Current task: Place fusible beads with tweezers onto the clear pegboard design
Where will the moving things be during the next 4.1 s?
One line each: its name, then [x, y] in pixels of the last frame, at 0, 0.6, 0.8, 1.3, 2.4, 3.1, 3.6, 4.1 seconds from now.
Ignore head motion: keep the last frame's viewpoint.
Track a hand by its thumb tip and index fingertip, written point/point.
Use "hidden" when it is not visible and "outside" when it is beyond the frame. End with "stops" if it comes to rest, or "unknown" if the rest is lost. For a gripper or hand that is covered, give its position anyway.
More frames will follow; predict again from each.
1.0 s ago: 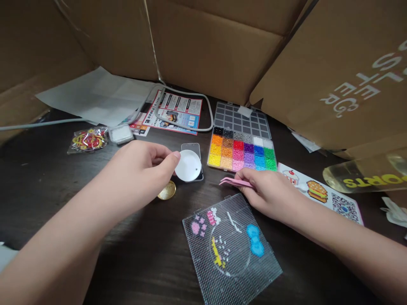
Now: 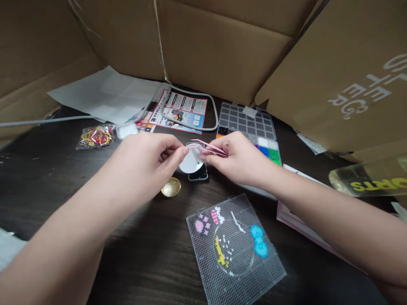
small round white dish: [191, 158] [187, 154] [189, 156] [197, 158] [173, 136] [173, 139] stops
pink tweezers: [211, 148] [209, 147] [210, 152] [210, 166] [201, 156] [202, 157] [203, 157] hidden
left hand: [187, 151]/[182, 162] [184, 145]/[180, 159] [190, 151]/[188, 160] [194, 159]/[196, 168] [169, 123]/[165, 140] [168, 129]/[164, 142] stops
right hand: [197, 157]/[209, 167] [198, 155]/[215, 166] [201, 158]/[211, 169] [209, 158]/[211, 167] [207, 161]/[194, 166] [204, 162]/[197, 168] [200, 165]/[197, 170] unknown

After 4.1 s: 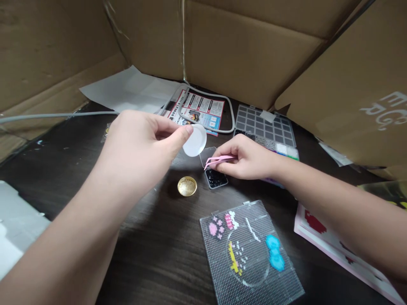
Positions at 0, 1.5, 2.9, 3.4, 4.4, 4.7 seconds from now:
small round white dish: [195, 140] [231, 169] [254, 221] [268, 203] [267, 203] [273, 205]
pink tweezers: hidden [280, 292] [298, 242] [302, 233] [304, 248] [308, 252]
clear square pegboard with bead designs: [250, 255] [254, 270] [258, 269] stops
left hand: [192, 129]/[187, 143] [230, 161]/[220, 166] [248, 211]/[240, 220] [255, 194]/[253, 202] [263, 188]/[255, 192] [274, 192]/[261, 194]

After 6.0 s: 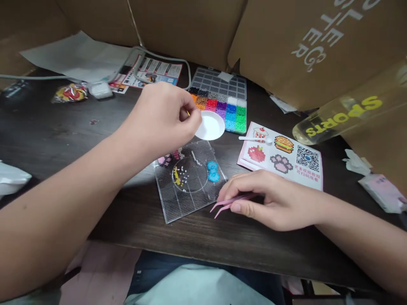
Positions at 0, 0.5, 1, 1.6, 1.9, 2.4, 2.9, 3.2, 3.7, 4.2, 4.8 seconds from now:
small round white dish: [209, 125] [206, 134] [197, 124] [191, 136] [196, 137] [196, 138] [196, 140] [196, 140] [196, 142] [203, 145] [199, 138]
pink tweezers: [229, 202] [239, 196] [233, 200] [221, 154] [221, 156] [220, 156] [220, 156] [220, 156] [221, 153] [222, 147] [226, 142]
clear square pegboard with bead designs: [189, 180] [199, 185] [202, 185] stops
left hand: [195, 113]/[191, 125] [192, 128]/[188, 134] [181, 121]/[176, 129] [185, 123]/[182, 131] [193, 124]/[189, 133] [191, 126]/[188, 135] [193, 126]/[189, 136] [193, 126]/[190, 136] [194, 128]/[190, 138] [202, 131]/[199, 139] [198, 125]/[193, 133]
right hand: [229, 213]/[222, 212] [239, 205]/[237, 205] [227, 205]/[235, 215] [219, 157]/[211, 155] [222, 159]/[213, 162] [222, 158]/[212, 163] [221, 159]/[212, 162] [221, 159]/[211, 161] [222, 157]/[212, 158] [220, 153]/[213, 149] [221, 148]/[216, 144]

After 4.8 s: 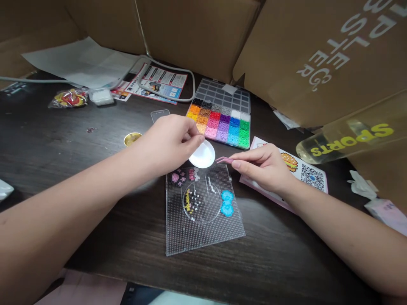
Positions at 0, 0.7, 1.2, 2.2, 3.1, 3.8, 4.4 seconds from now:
pink tweezers: [230, 160] [224, 176] [224, 176] [231, 163] [225, 180] [229, 167] [229, 173]
left hand: [201, 140]/[196, 148] [198, 135]/[193, 141] [199, 138]/[195, 144] [206, 148]/[202, 153] [202, 140]/[197, 148] [205, 149]/[202, 155] [201, 140]/[194, 148]
right hand: [225, 167]/[219, 161] [224, 181]/[213, 181] [225, 182]/[214, 182] [229, 168]/[224, 163] [226, 185]/[214, 182] [226, 174]/[221, 168] [227, 178]/[218, 174]

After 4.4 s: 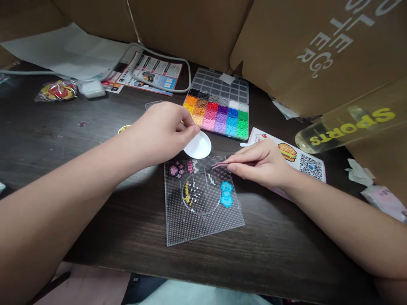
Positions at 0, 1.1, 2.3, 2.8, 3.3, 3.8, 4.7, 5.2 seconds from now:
small round white dish: [197, 144] [198, 149] [201, 149] [202, 151] [197, 146] [199, 148] [201, 151] [201, 152]
pink tweezers: [227, 164] [223, 171] [230, 152] [230, 151] [229, 159] [225, 174] [226, 179] [226, 178]
left hand: [197, 132]/[191, 140] [197, 135]/[193, 143] [200, 136]/[196, 144] [201, 139]/[196, 146] [199, 134]/[192, 143] [200, 136]/[194, 144] stops
right hand: [224, 169]/[216, 165] [225, 176]/[213, 178] [228, 160]/[225, 151] [226, 158]/[224, 150] [228, 167]/[221, 161] [227, 181]/[215, 179] [227, 184]/[218, 185] [228, 185]/[216, 185]

